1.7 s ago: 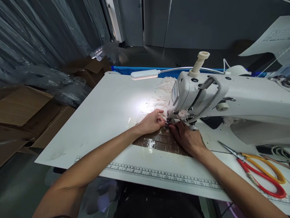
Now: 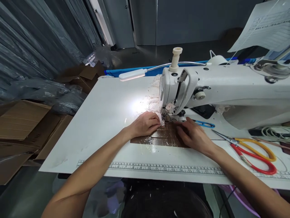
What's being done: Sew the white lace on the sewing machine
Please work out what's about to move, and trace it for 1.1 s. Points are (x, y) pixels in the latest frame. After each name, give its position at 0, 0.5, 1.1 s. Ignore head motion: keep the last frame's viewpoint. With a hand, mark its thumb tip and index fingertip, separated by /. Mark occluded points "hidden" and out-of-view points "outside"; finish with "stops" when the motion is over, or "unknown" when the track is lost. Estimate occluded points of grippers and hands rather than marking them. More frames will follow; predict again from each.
right hand: (180, 127)/(175, 125) (171, 128)/(163, 123) (172, 126)/(166, 125)

